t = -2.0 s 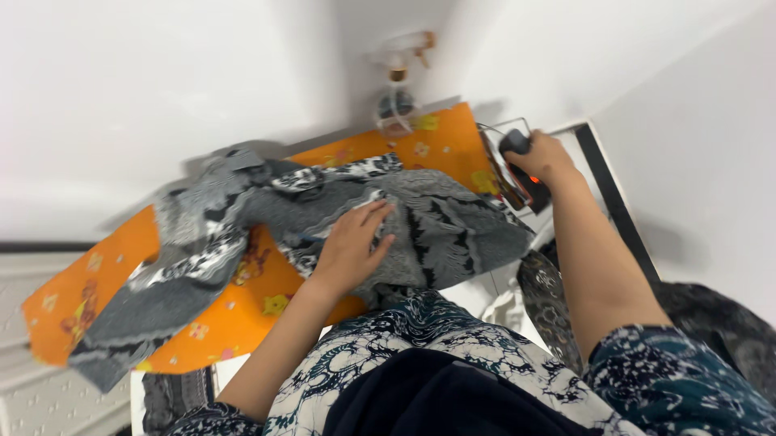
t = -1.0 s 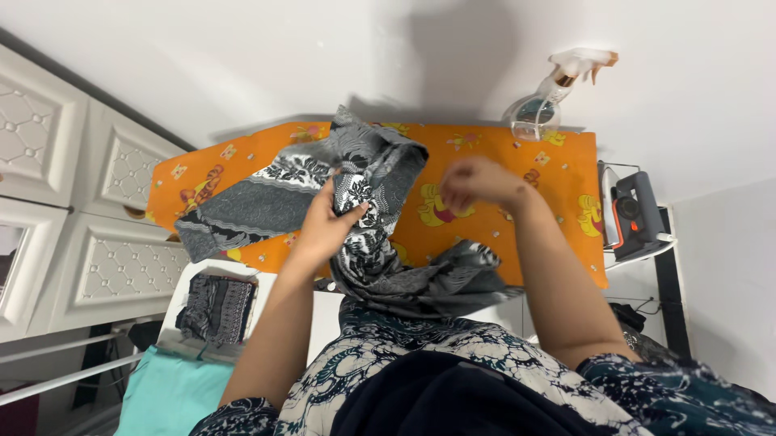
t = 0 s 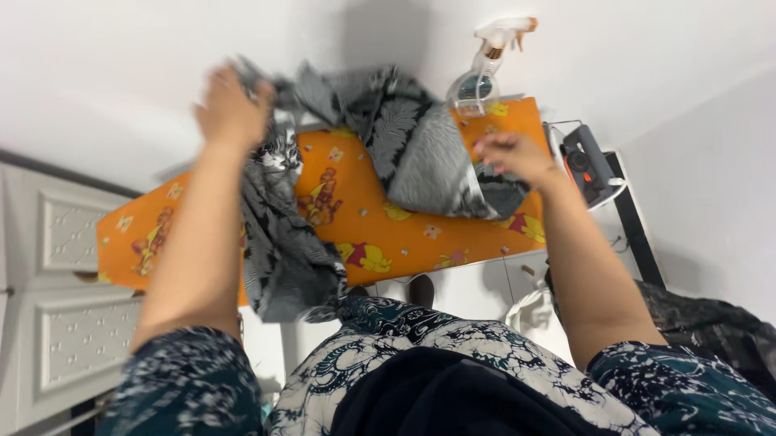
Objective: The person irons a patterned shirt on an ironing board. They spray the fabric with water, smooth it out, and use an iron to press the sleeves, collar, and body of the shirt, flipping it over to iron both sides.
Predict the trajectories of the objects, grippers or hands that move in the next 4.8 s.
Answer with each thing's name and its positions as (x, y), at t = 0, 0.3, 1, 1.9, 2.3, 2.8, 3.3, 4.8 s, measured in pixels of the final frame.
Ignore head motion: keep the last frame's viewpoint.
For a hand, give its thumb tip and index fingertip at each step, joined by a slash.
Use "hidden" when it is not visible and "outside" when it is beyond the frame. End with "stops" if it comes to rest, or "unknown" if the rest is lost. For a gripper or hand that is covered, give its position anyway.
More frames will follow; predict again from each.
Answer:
grey and black patterned shirt: (309, 133) (328, 129) (341, 139) (327, 155) (311, 203) (317, 175) (330, 171) (327, 165)
grey and orange clothes iron: (586, 165) (586, 165) (586, 165) (586, 165) (586, 165) (586, 165) (586, 165) (613, 204)
left hand: (268, 85)/(226, 61) (320, 162)/(299, 123) (288, 110)/(281, 110) (330, 180)/(353, 158) (339, 249)/(331, 209) (394, 185)/(385, 136) (433, 199)/(426, 152) (511, 241)/(519, 201)
right hand: (480, 151)/(479, 145) (471, 206)/(489, 197) (525, 208)/(520, 206) (553, 226)/(571, 215) (544, 222)/(555, 223) (574, 226)/(589, 221) (527, 216)/(548, 192) (615, 183)/(632, 181)

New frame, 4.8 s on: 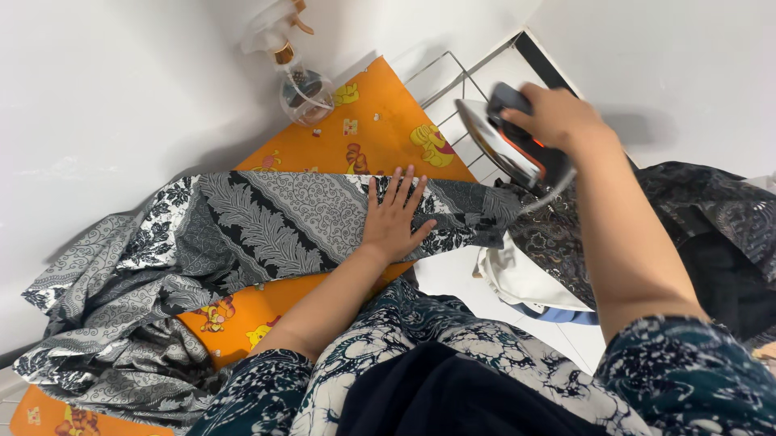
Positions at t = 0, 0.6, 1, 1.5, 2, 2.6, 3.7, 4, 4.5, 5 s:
grey and black patterned shirt: (200, 248) (225, 235) (216, 243) (227, 252) (211, 269) (210, 272) (219, 259) (221, 257) (223, 260) (225, 245)
grey and orange clothes iron: (515, 139) (478, 237) (481, 222) (405, 227) (299, 235) (304, 259) (379, 225) (325, 220) (312, 226) (430, 228)
left hand: (434, 222)/(424, 177) (391, 213)/(374, 176) (385, 212)/(370, 176) (325, 221)/(295, 196) (230, 248)/(237, 228) (225, 244)/(247, 222) (238, 231)/(253, 217) (236, 232)/(255, 215) (241, 230)/(262, 210) (380, 213)/(355, 175)
right hand: (507, 118)/(525, 104) (481, 233)/(486, 227) (484, 202)/(488, 205) (395, 213)/(401, 214) (281, 225)/(293, 222) (291, 249)/(295, 246) (374, 199)/(381, 204) (314, 204)/(325, 208) (301, 211)/(316, 202) (427, 201)/(435, 212)

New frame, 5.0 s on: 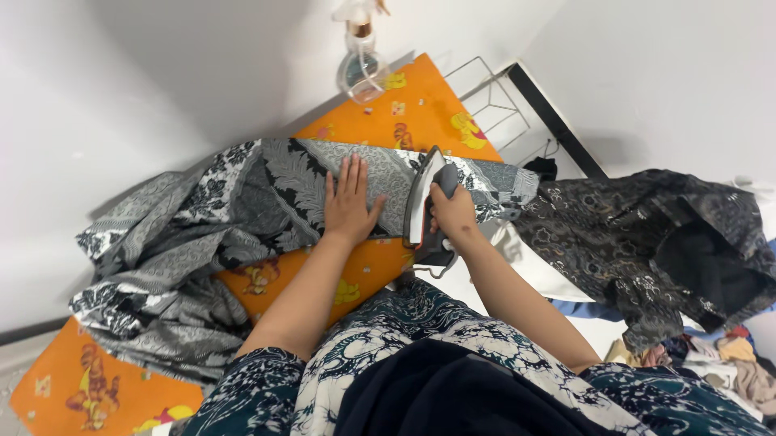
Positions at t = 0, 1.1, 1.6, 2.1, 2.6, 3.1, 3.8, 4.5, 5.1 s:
grey and black patterned shirt: (236, 218) (233, 214) (222, 219) (227, 232) (222, 246) (175, 295) (227, 355) outside outside
grey and orange clothes iron: (433, 206) (521, 207) (500, 133) (472, 108) stops
left hand: (384, 195)/(362, 159) (380, 201)/(355, 165) (458, 180)/(440, 137) (421, 190)/(399, 154) (323, 234)/(294, 214) (272, 260)/(241, 253) outside/(192, 401) outside outside
right hand: (429, 184)/(436, 195) (515, 184)/(524, 194) (485, 120)/(496, 113) (454, 101)/(460, 92) (374, 173)/(380, 154) (304, 369)/(278, 350) (288, 277)/(269, 268) (456, 251)/(445, 242) (406, 381)/(376, 366)

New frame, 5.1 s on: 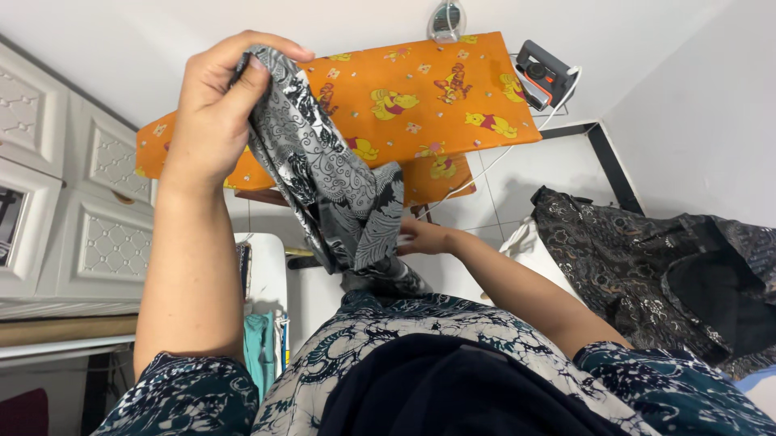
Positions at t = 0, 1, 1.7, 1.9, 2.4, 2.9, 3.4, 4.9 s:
grey and black patterned shirt: (339, 194) (289, 167) (304, 76) (320, 70) (328, 78) (327, 80) (352, 70) (355, 96)
left hand: (273, 56)/(302, 56) (225, 32)/(250, 36) outside outside outside outside outside (376, 94)/(360, 63)
right hand: (395, 254)/(377, 231) (312, 218)/(303, 214) (449, 74)/(455, 80) (459, 44)/(463, 37) (477, 62)/(471, 46) (475, 82)/(482, 83) (522, 73)/(532, 75) (463, 24)/(475, 21)

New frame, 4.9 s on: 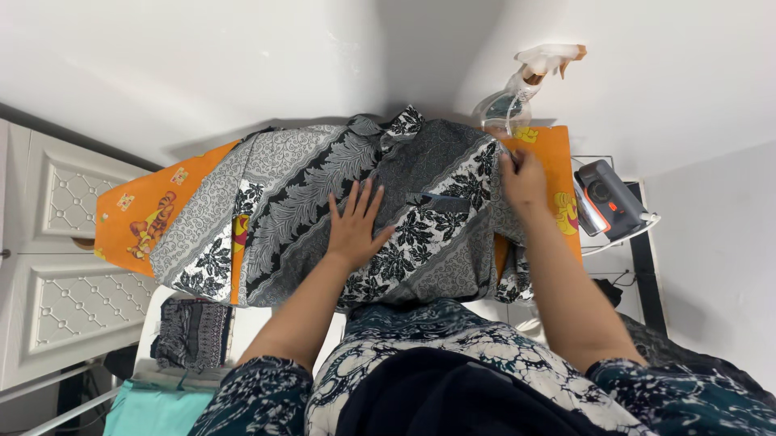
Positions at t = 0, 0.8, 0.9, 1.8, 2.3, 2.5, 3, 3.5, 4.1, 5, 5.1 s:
left hand: (394, 227)/(381, 187) (425, 254)/(420, 208) (435, 246)/(433, 201) (438, 141)/(435, 141) (346, 205)/(332, 176) (248, 223)/(201, 203) (188, 185)/(172, 170) (262, 258)/(249, 260) (446, 281)/(450, 233) (438, 222)/(449, 205) (437, 222)/(449, 206)
right hand: (505, 155)/(518, 148) (517, 165)/(524, 173) (509, 172)/(513, 171) (514, 165)/(517, 166) (430, 202)/(434, 182) (402, 217)/(402, 193) (306, 181)/(305, 154) (432, 237)/(430, 227) (570, 243)/(583, 234) (454, 237)/(449, 243) (454, 240)/(451, 245)

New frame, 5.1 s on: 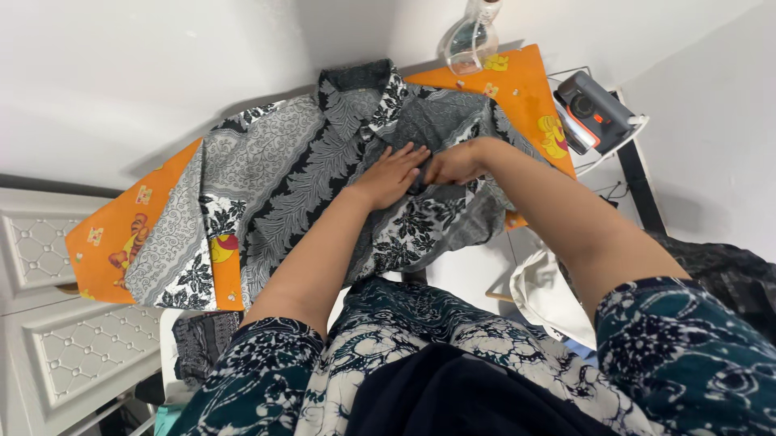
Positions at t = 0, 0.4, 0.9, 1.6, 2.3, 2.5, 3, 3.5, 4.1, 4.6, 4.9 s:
grey and black patterned shirt: (346, 188) (345, 187) (345, 191) (343, 192) (351, 187) (354, 194) (354, 192) (352, 194) (353, 190) (356, 186) (361, 178)
left hand: (417, 170)/(427, 152) (417, 175)/(431, 155) (413, 178)/(430, 155) (427, 189)/(425, 149) (436, 245)/(435, 205) (445, 242)/(451, 206) (446, 253)/(459, 217) (453, 238)/(460, 198) (438, 199)/(428, 155) (330, 151)/(300, 118) (328, 146)/(292, 114)
right hand: (440, 187)/(438, 193) (459, 193)/(438, 196) (441, 207)/(438, 214) (460, 148)/(455, 138) (505, 94)/(519, 86) (508, 180)/(520, 199) (505, 224)/(511, 226) (527, 199)/(535, 211) (446, 150)/(460, 121) (396, 135)/(409, 97) (399, 145)/(407, 107)

